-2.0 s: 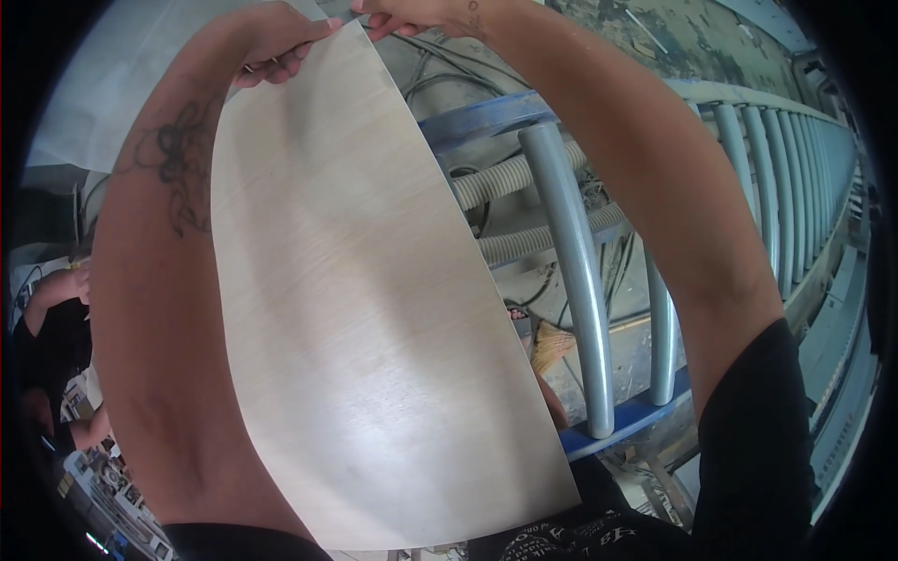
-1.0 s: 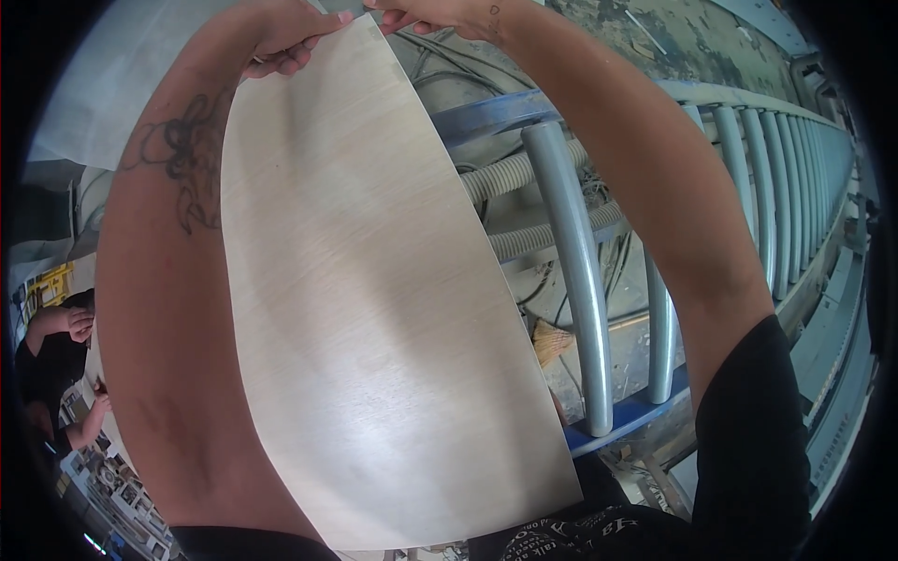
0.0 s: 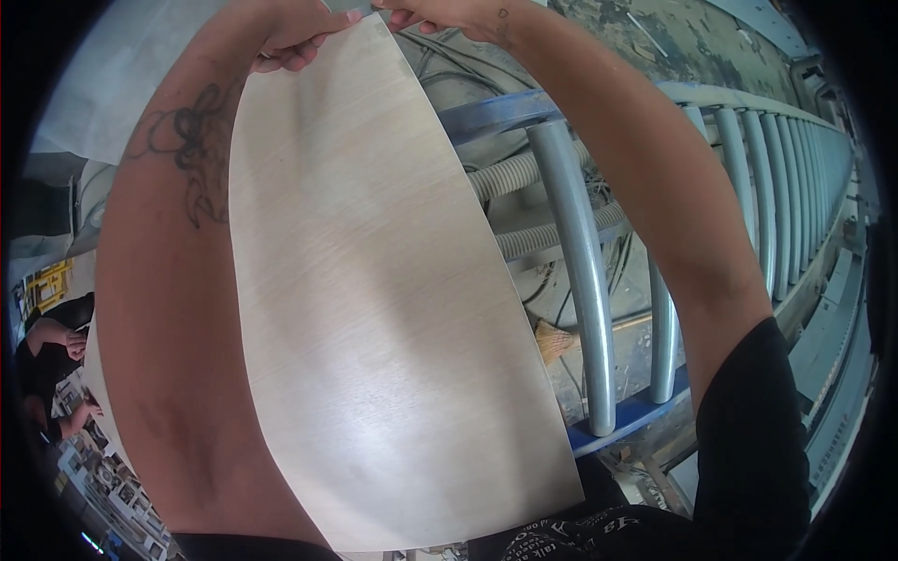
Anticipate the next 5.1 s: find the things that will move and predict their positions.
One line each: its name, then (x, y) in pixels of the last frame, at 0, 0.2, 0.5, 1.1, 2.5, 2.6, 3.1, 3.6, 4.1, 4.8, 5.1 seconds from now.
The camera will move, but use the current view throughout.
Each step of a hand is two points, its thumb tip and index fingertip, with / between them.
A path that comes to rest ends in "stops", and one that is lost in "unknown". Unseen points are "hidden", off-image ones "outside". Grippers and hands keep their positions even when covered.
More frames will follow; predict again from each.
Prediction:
thin metal scraper blade: (369, 10) (367, 10) (376, 6) (381, 10) (395, 13) stops
left hand: (349, 19)/(309, 55) (350, 21)/(308, 55) (368, 16)/(311, 39) (368, 19)/(312, 42) (387, 24)/(332, 46) (387, 25)/(332, 47) (382, 27)/(327, 50) (388, 22)/(336, 54) (396, 22)/(341, 50) (397, 25)/(340, 56) (394, 27)/(337, 60)
right hand: (375, 1)/(389, 15) (380, 3)/(393, 15) (386, 1)/(398, 12) outside/(402, 15) (400, 5)/(424, 19) (401, 7)/(425, 21) (400, 11)/(419, 25) (398, 8)/(417, 22) (403, 3)/(423, 19) (406, 8)/(425, 23) (402, 14)/(424, 26)

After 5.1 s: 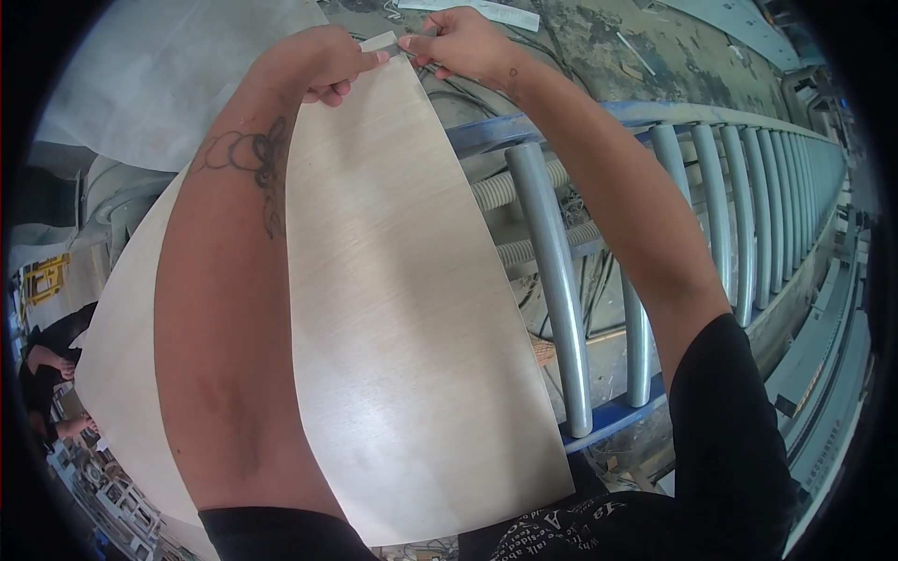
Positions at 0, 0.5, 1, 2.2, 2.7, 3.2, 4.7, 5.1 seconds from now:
thin metal scraper blade: (394, 49) (400, 52) (399, 58) (407, 76) (410, 102) (534, 211) (530, 378) (444, 201)
left hand: (393, 57)/(343, 84) (401, 59)/(350, 86) (396, 67)/(350, 95) (403, 84)/(359, 107) (410, 111)/(370, 145) (479, 245)/(463, 224) (508, 385)/(475, 409) (425, 205)/(376, 233)
right hand: (401, 44)/(420, 56) (402, 47)/(424, 56) (401, 54)/(422, 64) (408, 70)/(423, 78) (422, 89)/(441, 101) (566, 173)/(560, 188) (552, 373)/(560, 372) (462, 184)/(473, 201)

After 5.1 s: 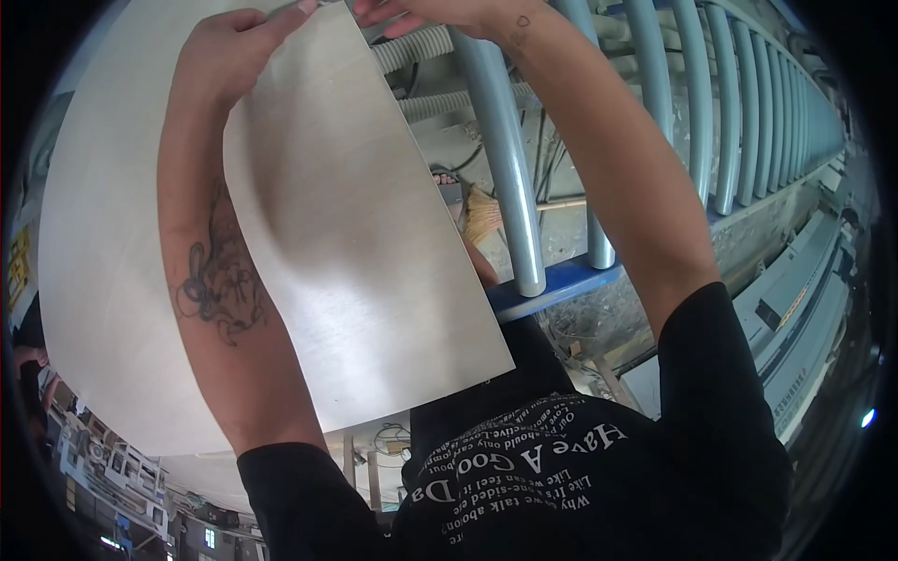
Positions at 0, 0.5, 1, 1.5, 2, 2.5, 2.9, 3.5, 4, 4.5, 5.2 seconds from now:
thin metal scraper blade: (331, 1) (320, 1) outside outside outside outside outside outside (410, 8) outside outside
left hand: (309, 9)/(257, 52) (303, 7)/(248, 63) (304, 3)/(249, 55) (311, 1)/(253, 53) (309, 3)/(258, 56) (318, 9)/(265, 60) (318, 14)/(275, 64) outside (348, 60)/(346, 34) outside outside/(280, 19)

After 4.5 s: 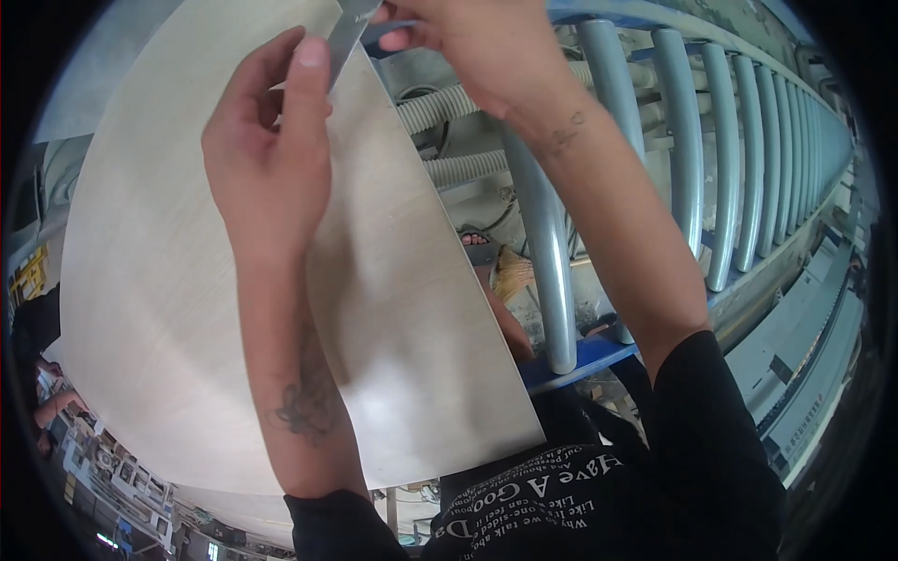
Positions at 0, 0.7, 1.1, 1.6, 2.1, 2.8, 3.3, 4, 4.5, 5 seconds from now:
thin metal scraper blade: (348, 34) (374, 68) (365, 58) (375, 71) (386, 81) (385, 84) (383, 89) (384, 100) (388, 103) (389, 110)
left hand: (323, 53)/(309, 59) (348, 72)/(313, 100) (344, 69)/(310, 96) (347, 78)/(314, 105) (353, 91)/(323, 114) (354, 92)/(324, 116) (354, 99)/(323, 123) (356, 107)/(326, 131) (357, 112)/(327, 133) (361, 119)/(332, 140)
right hand: outside (392, 54)/(435, 65) (388, 43)/(417, 49) (395, 52)/(425, 58) (402, 69)/(439, 80) (403, 71)/(439, 81) (399, 73)/(437, 82) (399, 82)/(435, 90) (403, 86)/(438, 94) (405, 93)/(437, 99)

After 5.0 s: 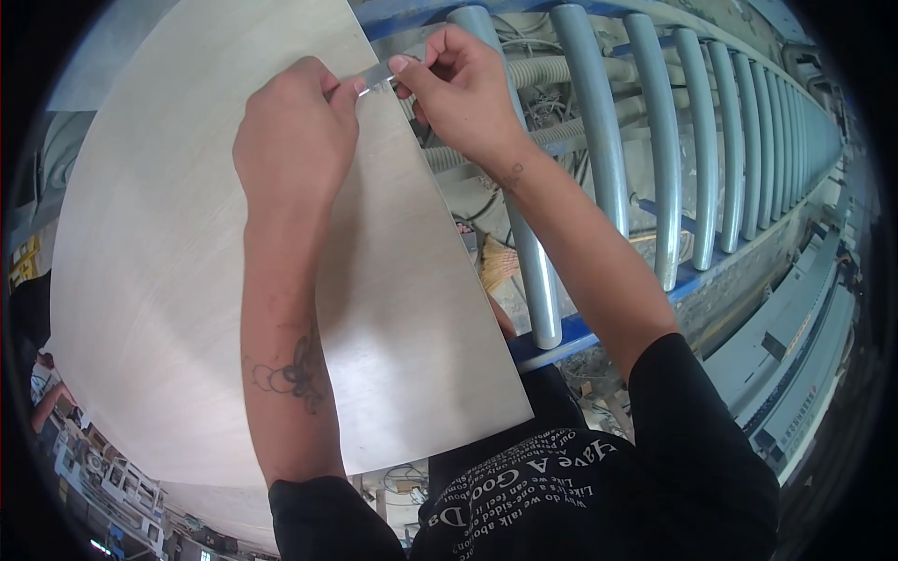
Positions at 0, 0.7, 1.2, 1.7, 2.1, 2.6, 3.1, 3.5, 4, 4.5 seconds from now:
thin metal scraper blade: (376, 74) (381, 83) (386, 89) (389, 93) (382, 88) (388, 94) (390, 95) (394, 102) (395, 108) (399, 114)
left hand: (351, 81)/(325, 100) (352, 87)/(325, 107) (359, 92)/(331, 113) (361, 99)/(331, 118) (355, 93)/(328, 114) (361, 100)/(331, 124) unknown
right hand: (391, 61)/(417, 66) (396, 67)/(423, 75) (400, 72)/(428, 81) (401, 78)/(426, 87) (397, 73)/(425, 83) (404, 79)/(427, 92) (408, 86)/(435, 94) (409, 93)/(437, 100) (412, 98)/(440, 107) (416, 105)/(442, 116)

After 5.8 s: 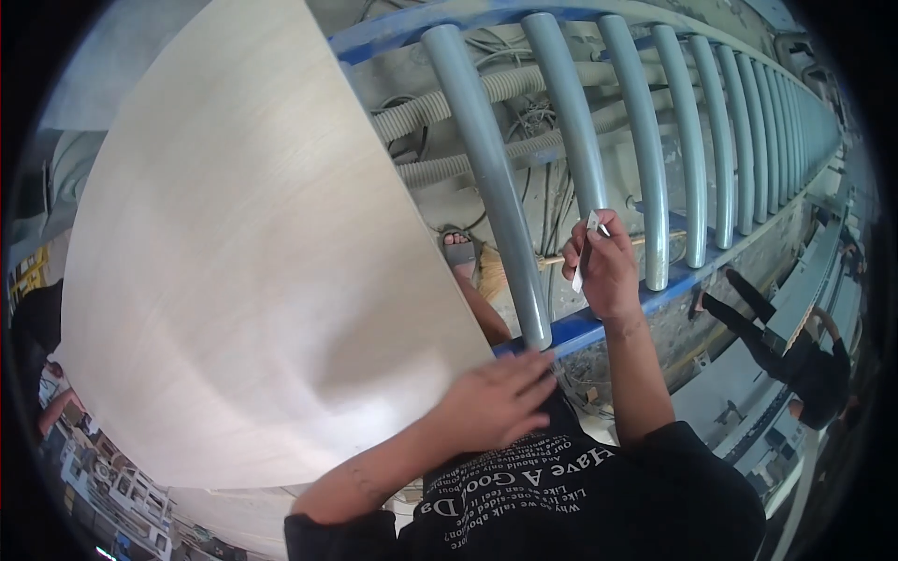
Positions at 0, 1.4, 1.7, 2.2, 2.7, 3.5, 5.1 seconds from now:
thin metal scraper blade: (585, 252) hidden hidden outside (318, 6) (402, 172) (558, 399)
left hand: (532, 403)/(531, 364) (291, 105)/(260, 82) (289, 104)/(258, 80) (289, 103)/(258, 79) (285, 101)/(255, 78) (278, 91)/(248, 68) unknown
right hand: (591, 231)/(589, 222) outside outside outside (337, 7)/(326, 9) (432, 163)/(403, 162) (560, 402)/(556, 397)

